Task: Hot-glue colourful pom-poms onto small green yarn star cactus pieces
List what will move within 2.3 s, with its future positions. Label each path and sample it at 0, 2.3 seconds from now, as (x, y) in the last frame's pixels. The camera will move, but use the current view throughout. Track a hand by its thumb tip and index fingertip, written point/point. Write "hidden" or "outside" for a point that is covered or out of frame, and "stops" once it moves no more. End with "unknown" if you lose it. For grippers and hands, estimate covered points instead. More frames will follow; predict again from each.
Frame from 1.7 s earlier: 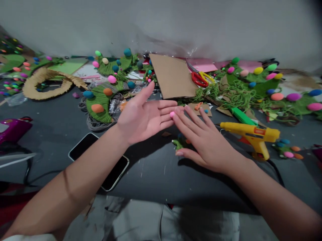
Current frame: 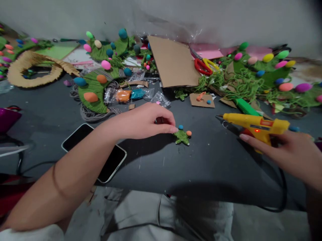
left hand: (178, 130)/(174, 133) (172, 133)/(173, 131)

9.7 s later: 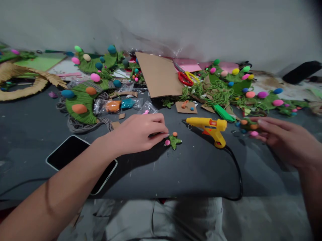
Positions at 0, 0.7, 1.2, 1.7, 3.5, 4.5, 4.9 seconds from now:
green star with five colourful pom-poms: (248, 127) (237, 125) stops
clear bag of orange clay: (113, 106) (113, 106) (113, 106) (113, 106) hidden (156, 122) (158, 124)
left hand: (164, 134)/(165, 137) (165, 135)/(165, 137) (145, 110)/(147, 113) (149, 118)/(142, 108) unknown
right hand: (254, 121)/(247, 122) (251, 136)/(252, 135) unknown

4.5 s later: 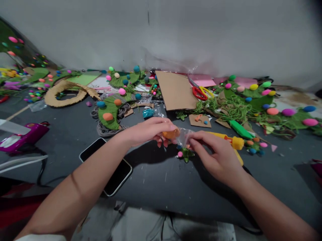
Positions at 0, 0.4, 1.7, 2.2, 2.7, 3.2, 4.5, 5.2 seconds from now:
clear bag of orange clay: (172, 134) (174, 136) (176, 137) (159, 120) (151, 115) (141, 128) (140, 128) (167, 139)
left hand: (179, 127)/(176, 134) (183, 129)/(180, 138) (188, 132)/(183, 147) (167, 107)/(159, 123) (158, 105)/(154, 117) (146, 118)/(141, 120) (138, 134)/(144, 122) (166, 143)/(171, 138)
right hand: (192, 142)/(185, 141) (187, 142)/(188, 144) (187, 142)/(185, 141) (199, 138)/(201, 144) (177, 181)/(174, 174) (198, 152)/(198, 151) (189, 160)/(182, 154) (188, 154)/(181, 146)

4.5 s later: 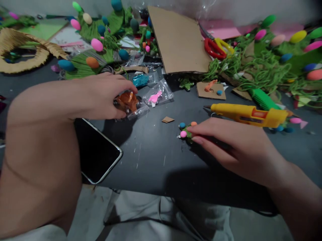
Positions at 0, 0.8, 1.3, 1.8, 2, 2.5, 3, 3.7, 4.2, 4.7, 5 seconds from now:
clear bag of orange clay: (128, 102) (166, 114) (173, 112) (178, 117) (173, 113) (123, 85) (118, 85) (111, 86) stops
small orange clay ball: hidden hidden hidden hidden hidden hidden hidden (200, 134) (204, 131) (209, 126) (216, 124)
left hand: (126, 110)/(134, 94) (164, 120)/(171, 113) (179, 120)/(179, 117) (184, 127)/(185, 119) (176, 121)/(179, 111) (132, 90)/(125, 88) unknown
right hand: (195, 142)/(187, 135) (195, 135)/(187, 124) (198, 128)/(193, 122) (194, 129)/(191, 126) (201, 124)/(199, 124) (196, 136)/(194, 134) (195, 137)/(194, 136) (189, 144)/(198, 139) (194, 136)/(190, 125) (211, 124)/(197, 131) (218, 112)/(205, 134)

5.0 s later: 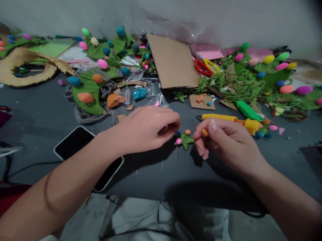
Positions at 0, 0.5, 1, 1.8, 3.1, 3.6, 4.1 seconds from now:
yellow hot glue gun: (234, 122) (234, 122) (234, 122) (234, 122) (230, 125) (238, 141) (236, 145)
small orange clay ball: (204, 133) (199, 131) (192, 137) hidden (184, 132) (180, 129) hidden
left hand: (170, 128)/(174, 131) (172, 128)/(175, 132) (173, 129)/(177, 131) (180, 139)/(195, 123) (190, 136)/(188, 133) (185, 134)/(183, 132) (186, 128)/(183, 130)
right hand: (204, 123)/(196, 140) (197, 129)/(190, 134) (188, 143)/(190, 140) (189, 135)/(190, 144) (222, 142)/(221, 131) (221, 154)/(227, 155) (219, 161)/(217, 154)

